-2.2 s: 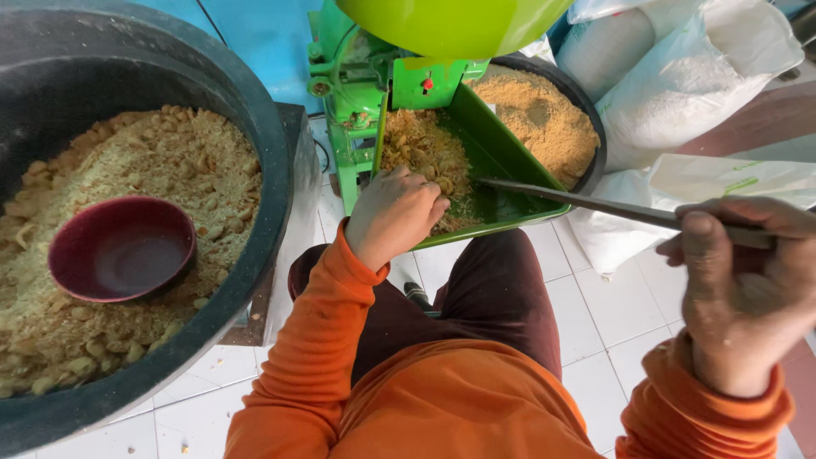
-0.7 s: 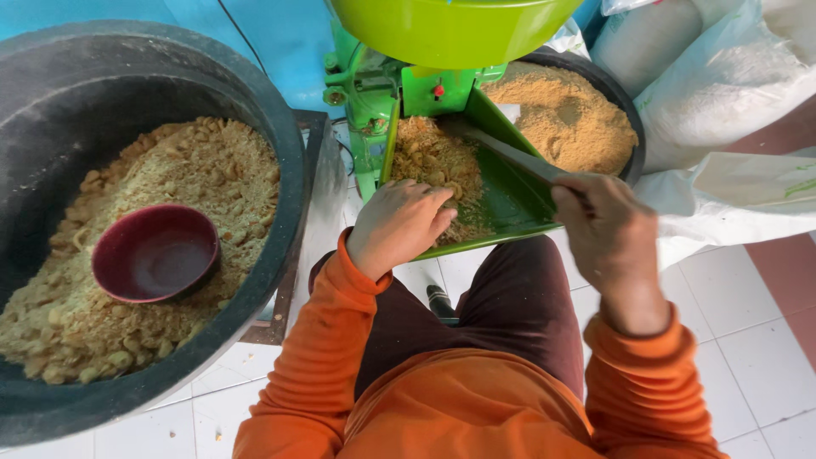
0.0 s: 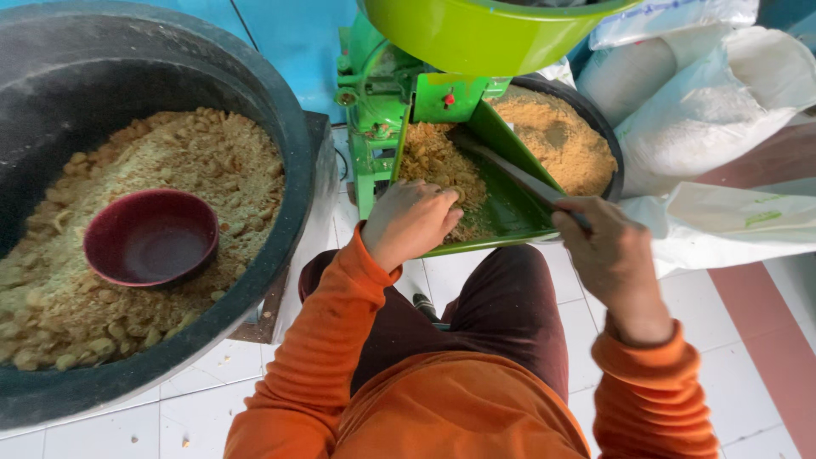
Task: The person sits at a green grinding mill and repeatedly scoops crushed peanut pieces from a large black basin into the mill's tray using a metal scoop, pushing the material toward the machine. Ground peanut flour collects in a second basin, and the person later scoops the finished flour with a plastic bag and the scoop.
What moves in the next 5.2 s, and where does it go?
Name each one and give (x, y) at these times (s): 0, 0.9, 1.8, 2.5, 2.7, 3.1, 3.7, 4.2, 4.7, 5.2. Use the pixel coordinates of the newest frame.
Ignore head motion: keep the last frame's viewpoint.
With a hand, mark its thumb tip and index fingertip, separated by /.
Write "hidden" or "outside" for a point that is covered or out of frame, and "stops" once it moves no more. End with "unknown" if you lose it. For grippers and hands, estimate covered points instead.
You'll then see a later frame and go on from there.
long wooden spatula: (525, 180) (501, 162) (519, 179) (505, 178) (504, 170) (521, 174) (499, 164) (507, 183) (497, 175) (512, 184)
right hand: (558, 212)/(560, 200) (516, 186)/(521, 177) (560, 207)/(564, 196) (532, 205)/(533, 194) (528, 203)/(530, 192) (565, 210)/(568, 195) (509, 191)/(510, 179) (558, 220)/(558, 207) (527, 215)/(527, 201) (555, 226)/(557, 210)

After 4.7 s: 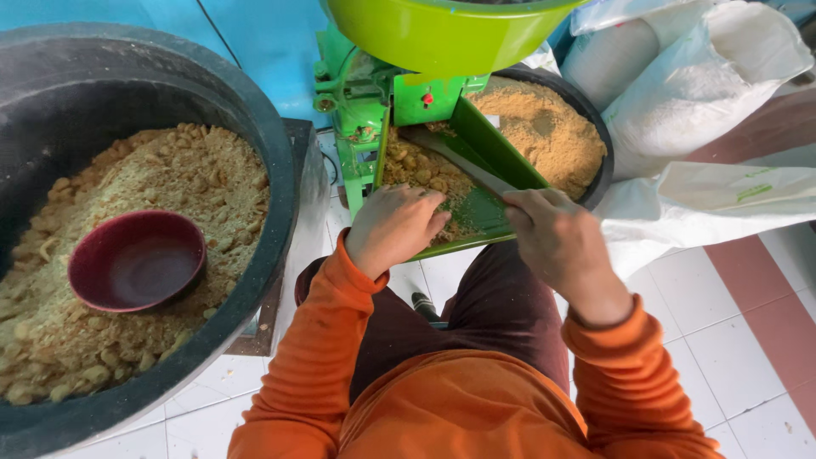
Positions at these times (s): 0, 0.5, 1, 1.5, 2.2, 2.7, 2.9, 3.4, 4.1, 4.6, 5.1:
long wooden spatula: (478, 173) (493, 181) (496, 167) (502, 168) (492, 162) (595, 195) (618, 204) (598, 233) (577, 234) (598, 257) (470, 93)
left hand: (444, 217)/(436, 207) (445, 218)/(436, 208) (444, 216)/(430, 212) (444, 220)/(435, 210) (441, 216)/(431, 211) (450, 239)/(471, 219) (394, 170)/(428, 154) (471, 215)/(484, 207) (436, 203)/(448, 187) (438, 168)/(442, 164) (467, 130)/(463, 123)
right hand: (511, 211)/(510, 198) (540, 221)/(540, 204) (527, 197)/(527, 186) (539, 200)/(541, 187) (515, 189)/(516, 179) (665, 226)/(674, 220) (714, 268)/(723, 267) (676, 412)/(682, 410) (664, 403)/(668, 399) (668, 305)/(671, 297) (579, 172)/(576, 138)

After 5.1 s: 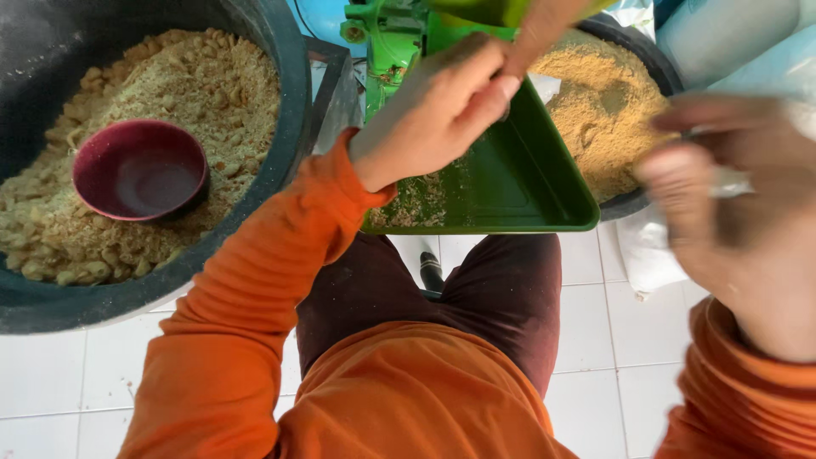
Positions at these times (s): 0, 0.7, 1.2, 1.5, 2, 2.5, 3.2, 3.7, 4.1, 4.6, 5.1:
long wooden spatula: (529, 45) (367, 28) (352, 35) (356, 42) (346, 46) (349, 47) (425, 50) (609, 139) (572, 143) (539, 144) (566, 200)
left hand: (514, 92)/(512, 83) (376, 71)/(389, 53) (360, 59)/(372, 53) (363, 69)/(372, 61) (359, 73)/(370, 65) (362, 74)/(373, 72) (432, 102)/(430, 95) (531, 166)/(537, 139) (450, 142)/(447, 135) (435, 145)/(435, 145) (434, 146)/(433, 150)
right hand: (637, 177)/(650, 129) (463, 205)/(420, 217) (429, 218)/(401, 229) (431, 212)/(399, 222) (442, 186)/(408, 194) (452, 178)/(450, 151) (502, 160)/(522, 107) (684, 150)/(755, 125) (648, 179)/(696, 173) (582, 178)/(609, 169) (642, 251)/(680, 249)

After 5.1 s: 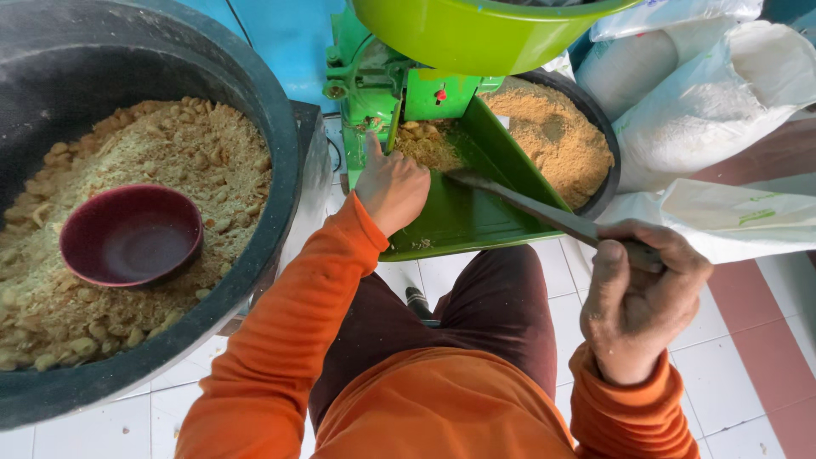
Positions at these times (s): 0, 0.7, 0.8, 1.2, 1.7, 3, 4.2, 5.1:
long wooden spatula: (542, 210) (497, 174) (485, 164) (516, 218) (481, 190) (470, 181) (457, 176) (497, 168)
left hand: (410, 183)/(409, 186) (416, 178)/(413, 185) (416, 180)/(414, 188) (420, 211)/(418, 205) (414, 203)/(409, 211) (410, 202)/(407, 208) (394, 176)/(390, 149) (395, 180)/(398, 157)
right hand: (612, 244)/(641, 236) (521, 206)/(535, 196) (506, 205)/(517, 197) (595, 260)/(614, 246) (516, 232)/(529, 225) (498, 219)/(512, 216) (473, 217)/(486, 210) (528, 206)/(541, 204)

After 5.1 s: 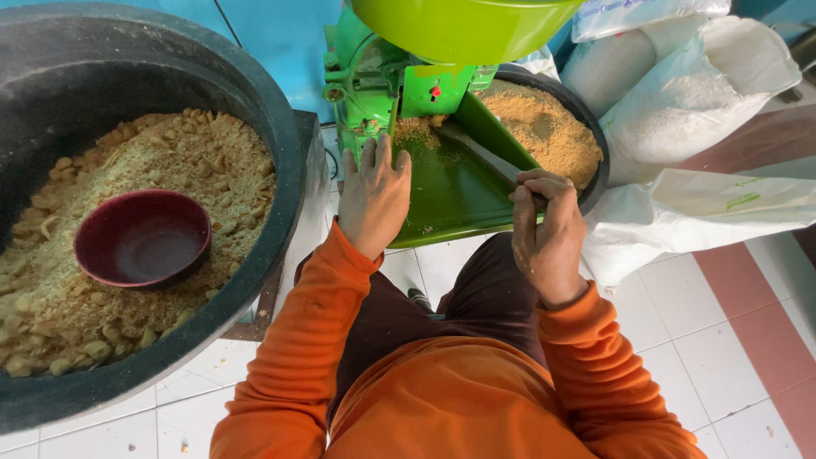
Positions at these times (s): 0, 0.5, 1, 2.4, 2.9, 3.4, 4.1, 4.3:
long wooden spatula: (491, 158) (488, 159) (532, 190) (500, 173) (470, 150) (471, 148) (486, 157) (502, 174)
left hand: (394, 178)/(396, 156) (406, 187)/(409, 175) (425, 181)/(427, 177) (411, 202)/(427, 185) (415, 201)/(425, 188) (412, 198)/(422, 186) (417, 197)/(418, 193) (417, 200)/(421, 193)
right hand: (523, 192)/(534, 189) (509, 184)/(519, 177) (590, 219)/(608, 211) (530, 206)/(543, 201) (481, 188)/(487, 175) (484, 184)/(488, 170) (515, 189)/(524, 182) (546, 208)/(558, 203)

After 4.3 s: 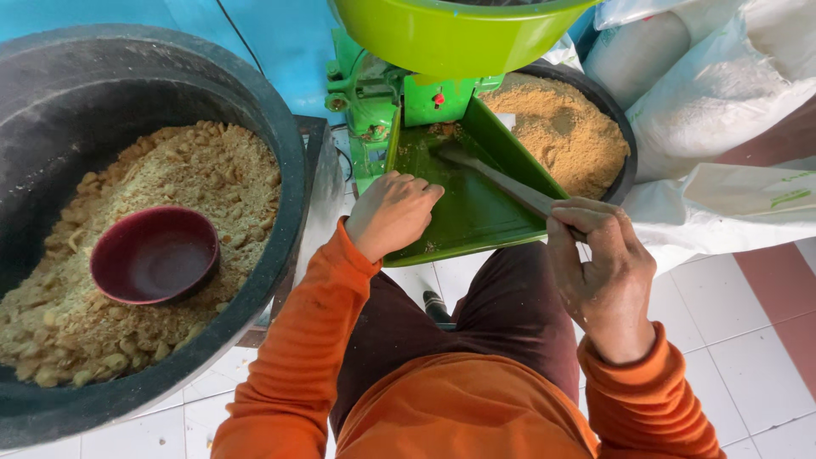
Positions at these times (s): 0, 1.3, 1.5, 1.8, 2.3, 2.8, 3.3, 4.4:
long wooden spatula: (507, 185) (474, 170) (479, 157) (517, 183) (501, 169) (485, 166) (486, 162) (468, 143)
left hand: (424, 207)/(428, 200) (421, 203)/(424, 197) (424, 201)/(428, 197) (423, 206)/(425, 202) (418, 210)/(419, 208) (418, 216)/(421, 210) (418, 214)/(424, 205) (215, 177)/(205, 167)
right hand: (556, 221)/(567, 216) (504, 205)/(510, 197) (500, 186)/(504, 176) (566, 223)/(578, 219) (544, 217)/(553, 209) (527, 209)/(534, 201) (511, 200)/(516, 191) (563, 182)/(564, 172)

